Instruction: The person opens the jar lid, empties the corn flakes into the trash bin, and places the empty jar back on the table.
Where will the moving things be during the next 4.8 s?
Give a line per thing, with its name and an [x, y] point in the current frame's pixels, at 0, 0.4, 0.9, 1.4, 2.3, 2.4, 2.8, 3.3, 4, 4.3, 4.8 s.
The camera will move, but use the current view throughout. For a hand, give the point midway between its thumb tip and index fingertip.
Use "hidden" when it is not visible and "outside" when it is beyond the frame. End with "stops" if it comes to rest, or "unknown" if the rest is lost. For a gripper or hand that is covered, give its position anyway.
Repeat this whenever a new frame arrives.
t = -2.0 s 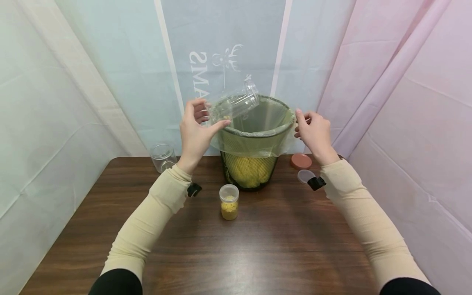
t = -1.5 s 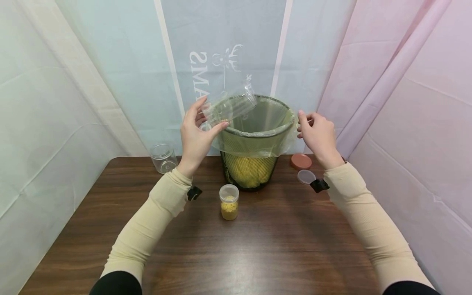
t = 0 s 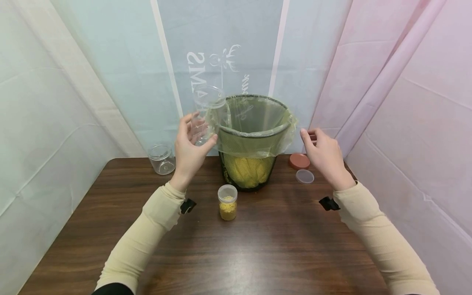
tall empty clear plastic jar: [207, 117] [204, 124] [200, 132] [195, 140] [185, 157] [184, 158] [178, 163] [168, 169] [160, 170] [157, 171] [154, 172]
left hand: [210, 124] [208, 132] [205, 140] [199, 149] [190, 163] [189, 165] [183, 170] [174, 176] [165, 179] [161, 180] [157, 179]
right hand: [309, 132] [309, 138] [305, 150] [302, 161] [295, 179] [295, 180] [295, 184] [300, 186] [307, 190] [309, 190] [313, 191]

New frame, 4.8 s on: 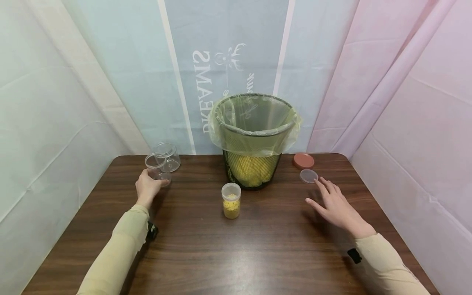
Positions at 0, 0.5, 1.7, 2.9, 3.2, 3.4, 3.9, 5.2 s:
left hand: [162, 177] [161, 178] [159, 177] [140, 170] [141, 170] [145, 169] [160, 170] [194, 174]

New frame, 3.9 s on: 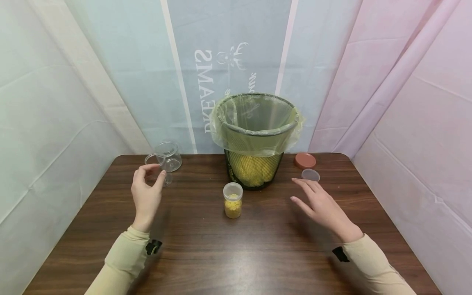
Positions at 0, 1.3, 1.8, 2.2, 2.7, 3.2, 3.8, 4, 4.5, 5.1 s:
clear jar of corn flakes: [233, 202] [233, 202] [233, 202] [233, 202] [233, 202] [237, 203] [246, 200] [249, 199] [255, 192] [258, 187]
translucent screw lid: [233, 191] [233, 191] [233, 191] [233, 191] [233, 191] [238, 190] [250, 188] [254, 186] [262, 179] [269, 175]
left hand: [162, 169] [196, 173] [204, 179] [205, 180] [208, 181] [212, 181] [223, 183] [226, 184] [237, 189] [247, 193]
right hand: [298, 191] [254, 190] [239, 192] [234, 195] [234, 194] [239, 192] [250, 190] [254, 188] [264, 181] [271, 177]

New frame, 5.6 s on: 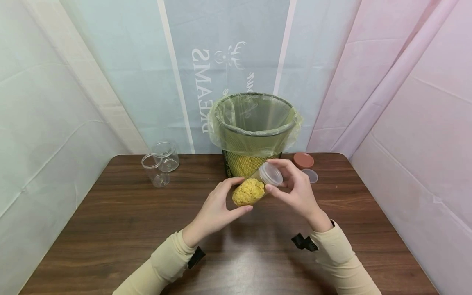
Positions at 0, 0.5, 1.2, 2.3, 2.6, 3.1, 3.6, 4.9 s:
right hand: [272, 175] [272, 176] [271, 174] [269, 169] [269, 169] [271, 170] [274, 173] [273, 166]

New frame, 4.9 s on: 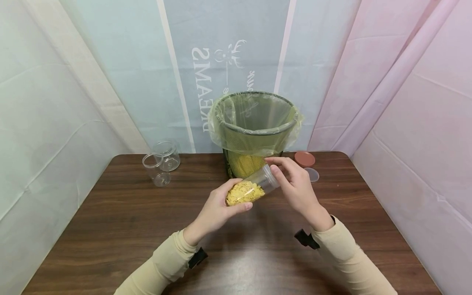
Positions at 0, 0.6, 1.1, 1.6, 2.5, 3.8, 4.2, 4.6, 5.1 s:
right hand: [273, 165] [270, 169] [270, 174] [273, 177] [268, 165] [269, 169] [269, 161] [267, 165] [267, 169]

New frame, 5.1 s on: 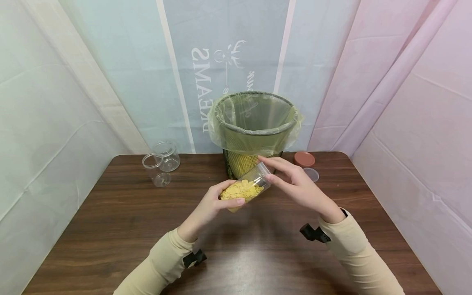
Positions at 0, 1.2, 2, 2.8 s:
clear jar of corn flakes: [247, 187] [251, 189] [246, 188] [235, 181]
translucent screw lid: [265, 173] [269, 169] [280, 167] [292, 171]
left hand: [248, 194] [252, 200] [249, 198] [238, 194]
right hand: [267, 169] [271, 165] [283, 167] [294, 171]

